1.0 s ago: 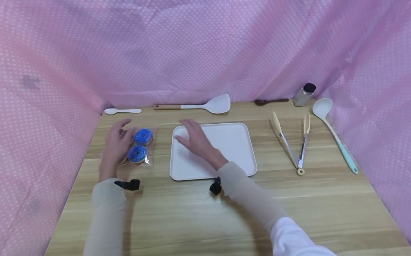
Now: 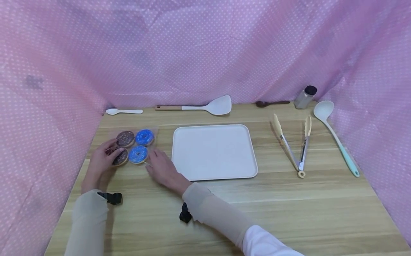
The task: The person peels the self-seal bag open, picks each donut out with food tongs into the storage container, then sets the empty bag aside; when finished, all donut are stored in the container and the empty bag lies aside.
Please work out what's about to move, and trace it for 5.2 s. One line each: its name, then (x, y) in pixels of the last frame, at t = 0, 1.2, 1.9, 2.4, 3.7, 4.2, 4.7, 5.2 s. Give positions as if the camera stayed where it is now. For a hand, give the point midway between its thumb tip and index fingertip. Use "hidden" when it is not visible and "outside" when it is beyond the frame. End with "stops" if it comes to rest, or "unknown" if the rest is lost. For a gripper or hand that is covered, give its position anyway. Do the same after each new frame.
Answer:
right hand: (144, 163) (144, 155) (151, 152) (146, 146) (149, 139) (155, 137) (160, 137) (165, 134)

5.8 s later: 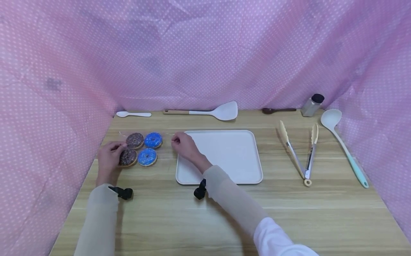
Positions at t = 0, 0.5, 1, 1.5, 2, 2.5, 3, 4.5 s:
right hand: (170, 143) (161, 154) (161, 156) (160, 156) (172, 144) (204, 130) (236, 126) (303, 147)

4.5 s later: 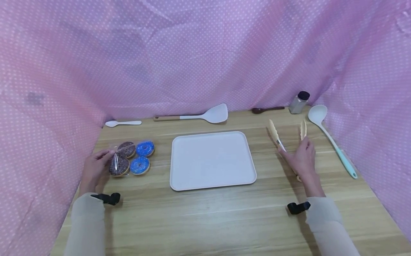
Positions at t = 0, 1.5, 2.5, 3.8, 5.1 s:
dark blue frosted donut: (145, 149) (145, 149) (145, 149) (145, 149) (156, 147)
metal food tongs with cream tips: (292, 146) (246, 132) (187, 146) (171, 151) (182, 152)
right hand: (292, 144) (246, 132) (189, 148) (171, 153) (185, 155)

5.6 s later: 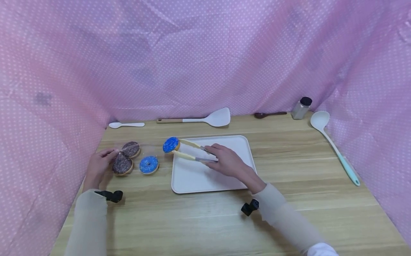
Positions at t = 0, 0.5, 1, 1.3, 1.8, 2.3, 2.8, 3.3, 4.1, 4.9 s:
dark blue frosted donut: (171, 145) (196, 144) (200, 145) stops
light blue frosted donut: (149, 165) (149, 165) (149, 165) (149, 165) (149, 165) (149, 165) (149, 165) (150, 164) (169, 149) (208, 139)
metal food tongs with cream tips: (198, 154) (222, 154) (226, 155) (222, 152) (196, 154) (184, 157) (177, 159) (175, 159) (197, 150) (234, 145)
right hand: (203, 156) (226, 157) (231, 158) (225, 155) (199, 157) (187, 159) (182, 159) (180, 159) (202, 151) (241, 148)

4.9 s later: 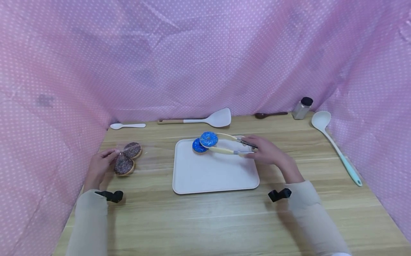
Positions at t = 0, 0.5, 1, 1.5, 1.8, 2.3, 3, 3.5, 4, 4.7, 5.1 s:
light blue frosted donut: (209, 139) (219, 143) stops
metal food tongs with cream tips: (235, 146) (246, 150) (247, 151) (242, 148) (223, 149) (190, 153) (167, 156) (161, 156) (158, 155) (158, 155) (163, 157)
right hand: (242, 148) (251, 151) (254, 153) (248, 151) (226, 151) (193, 155) (169, 158) (163, 158) (160, 158) (160, 158) (165, 159)

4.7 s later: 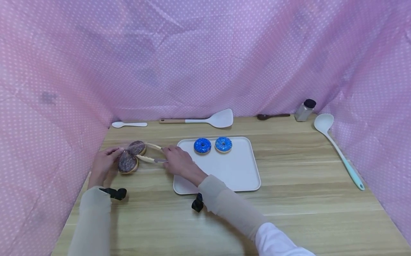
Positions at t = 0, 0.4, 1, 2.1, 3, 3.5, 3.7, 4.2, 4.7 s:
chocolate sprinkle donut: (137, 148) (141, 149) (145, 150) (146, 151) (154, 156) (162, 158) (168, 157) (191, 158) (200, 164)
chocolate sprinkle donut: (128, 164) (128, 164) (132, 165) (133, 166) (138, 167) stops
metal food tongs with cream tips: (159, 154) (164, 156) (167, 158) (169, 162) (179, 167) (190, 168) (197, 169) (218, 171) (228, 175)
right hand: (161, 157) (167, 159) (170, 162) (172, 167) (182, 171) (194, 173) (201, 174) (224, 176) (233, 180)

